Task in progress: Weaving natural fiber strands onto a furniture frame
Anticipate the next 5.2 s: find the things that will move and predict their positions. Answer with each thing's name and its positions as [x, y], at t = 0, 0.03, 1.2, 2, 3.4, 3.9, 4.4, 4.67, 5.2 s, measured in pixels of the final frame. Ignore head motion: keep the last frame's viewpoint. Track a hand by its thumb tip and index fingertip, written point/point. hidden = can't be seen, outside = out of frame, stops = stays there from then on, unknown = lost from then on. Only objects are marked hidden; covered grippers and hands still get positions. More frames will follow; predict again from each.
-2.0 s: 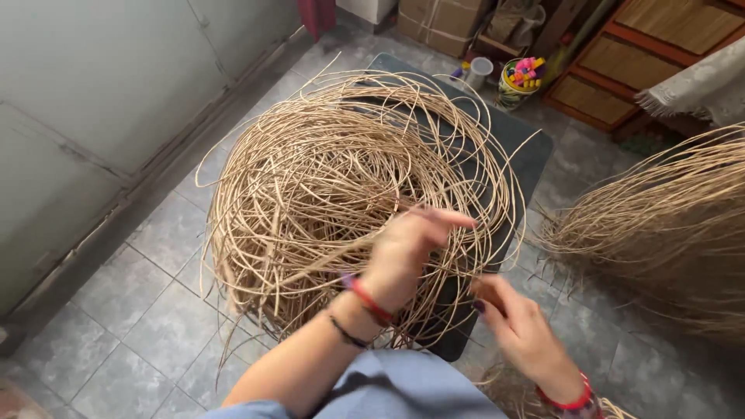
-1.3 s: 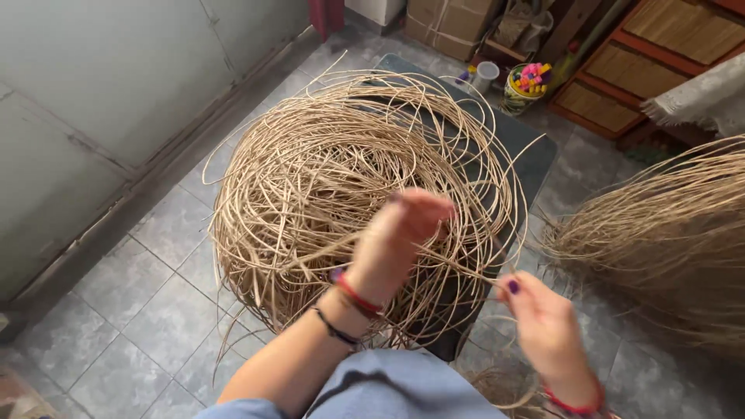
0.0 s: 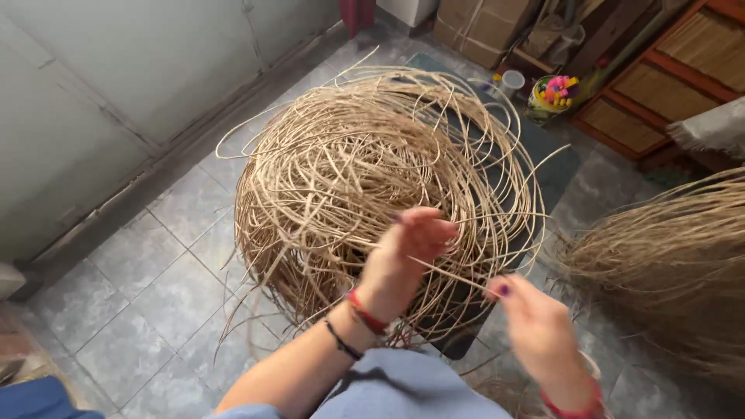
tan fiber strand: [452, 275] [451, 277] [462, 346] outside outside outside outside outside outside
left hand: [412, 219]/[441, 218] [401, 217]/[433, 215] [442, 278]/[474, 293] outside outside outside outside outside outside
right hand: [501, 293]/[482, 290] [509, 295]/[491, 298] [507, 384]/[486, 379] outside outside outside outside outside outside

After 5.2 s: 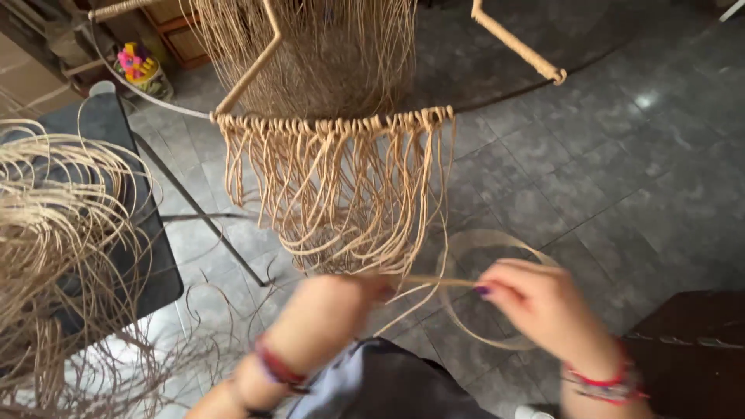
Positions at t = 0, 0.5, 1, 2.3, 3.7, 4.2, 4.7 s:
tan fiber strand: [436, 282] [451, 228] [474, 202] [485, 189] [505, 126] [509, 148] [519, 126]
left hand: [373, 295]/[379, 298] [373, 261]/[389, 255] [410, 250]/[420, 244] [455, 206]/[448, 218] [551, 149]/[548, 158] [493, 119]/[477, 107] [412, 167]/[401, 180]
right hand: [486, 291]/[482, 295] [501, 234]/[500, 239] [536, 181]/[524, 188] [539, 178]/[531, 185] [545, 172]/[509, 170] [524, 162]/[505, 163] [532, 146]/[518, 171]

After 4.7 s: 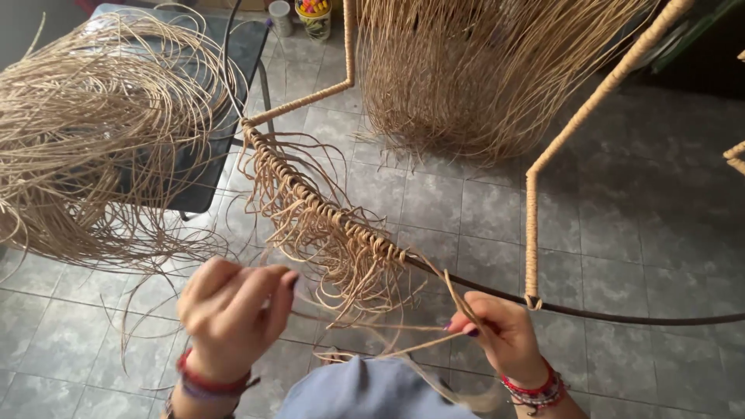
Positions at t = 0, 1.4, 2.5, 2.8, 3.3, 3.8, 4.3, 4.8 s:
tan fiber strand: [456, 303] [432, 287] [388, 303] [402, 302] [394, 311] [368, 310] [405, 290] hidden
left hand: [309, 279]/[301, 279] [251, 284]/[248, 247] [332, 174]/[331, 228] [344, 177]/[349, 227] [313, 352]/[322, 382] [304, 353]/[311, 378] [404, 303]/[435, 286] [247, 299]/[255, 295]
right hand: [466, 325]/[452, 332] [446, 324]/[422, 319] [402, 344]/[397, 318] [413, 347]/[408, 322] [392, 373]/[384, 364] [408, 296]/[411, 293] [437, 277]/[433, 271] [248, 316]/[233, 295]

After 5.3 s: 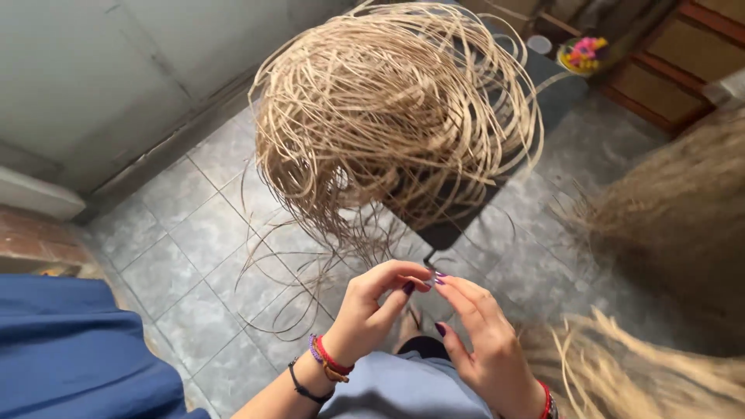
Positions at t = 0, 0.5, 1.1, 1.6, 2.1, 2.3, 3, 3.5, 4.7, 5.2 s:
tan fiber strand: hidden hidden [377, 112] [426, 160] [422, 157] [386, 107] [431, 117] [457, 132] [475, 167] [439, 146]
left hand: [406, 289]/[427, 277] [394, 161]/[391, 133] [329, 107]/[347, 101] [368, 124]/[376, 125] [353, 136]/[327, 99] [336, 141]/[352, 112] [422, 135]/[440, 132] [409, 70]/[424, 77] [460, 104]/[455, 134] [481, 139]/[497, 157]
right hand: [445, 324]/[439, 285] [420, 133]/[423, 103] [416, 117]/[401, 112] [460, 105]/[438, 107] [410, 115]/[401, 83] [431, 106]/[424, 87] [460, 103]/[460, 91] [495, 138]/[495, 125] [478, 223]/[474, 224] [474, 207]/[474, 206]

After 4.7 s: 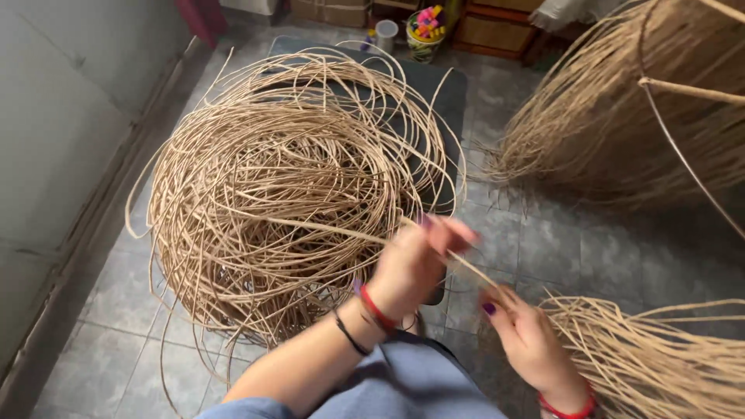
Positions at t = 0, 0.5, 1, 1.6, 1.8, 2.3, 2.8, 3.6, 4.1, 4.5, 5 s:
tan fiber strand: [463, 263] [415, 258] [447, 270] [448, 261] [394, 254] [450, 275] [540, 346] outside outside outside outside
left hand: [425, 223]/[436, 254] [468, 253]/[490, 257] [432, 224]/[438, 251] [423, 224]/[445, 248] [444, 247]/[475, 258] [404, 225]/[416, 229] [487, 258]/[501, 278] outside outside outside outside
right hand: [488, 305]/[483, 305] [480, 297]/[477, 292] [466, 298]/[463, 305] [470, 294]/[459, 308] [465, 291]/[454, 305] [507, 319]/[490, 314] [564, 398]/[535, 397] outside outside outside outside

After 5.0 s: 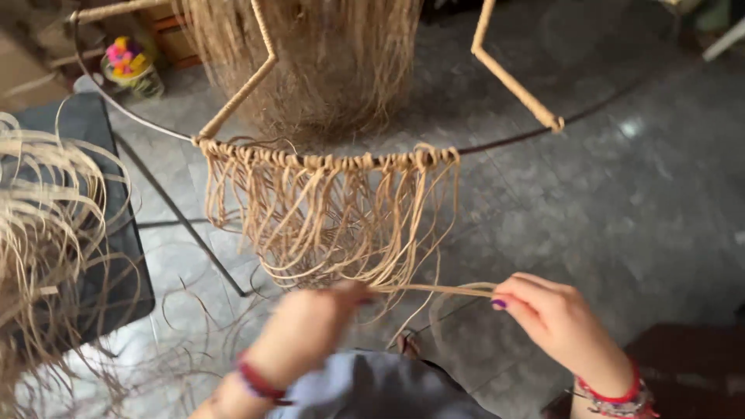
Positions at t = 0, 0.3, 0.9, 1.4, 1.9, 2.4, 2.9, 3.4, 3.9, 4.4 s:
tan fiber strand: [436, 289] [459, 297] [483, 281] [487, 279] [475, 268] [472, 259] [526, 232] [470, 155] [512, 192] [527, 183]
left hand: [360, 310]/[376, 306] [462, 319]/[451, 294] [466, 301]/[452, 308] [479, 295]/[468, 294] [412, 300]/[411, 300] [413, 289]/[405, 297] [457, 283]/[450, 255] [496, 209]/[461, 165] [545, 242]/[544, 250] [520, 169]/[517, 169]
right hand: [495, 303]/[492, 305] [470, 296]/[475, 299] [501, 272]/[502, 275] [501, 267]/[499, 274] [529, 245]/[522, 259] [532, 236]/[528, 241] [588, 187]/[569, 189] [495, 153]/[490, 158] [561, 205]/[505, 206] [529, 207]/[528, 187]

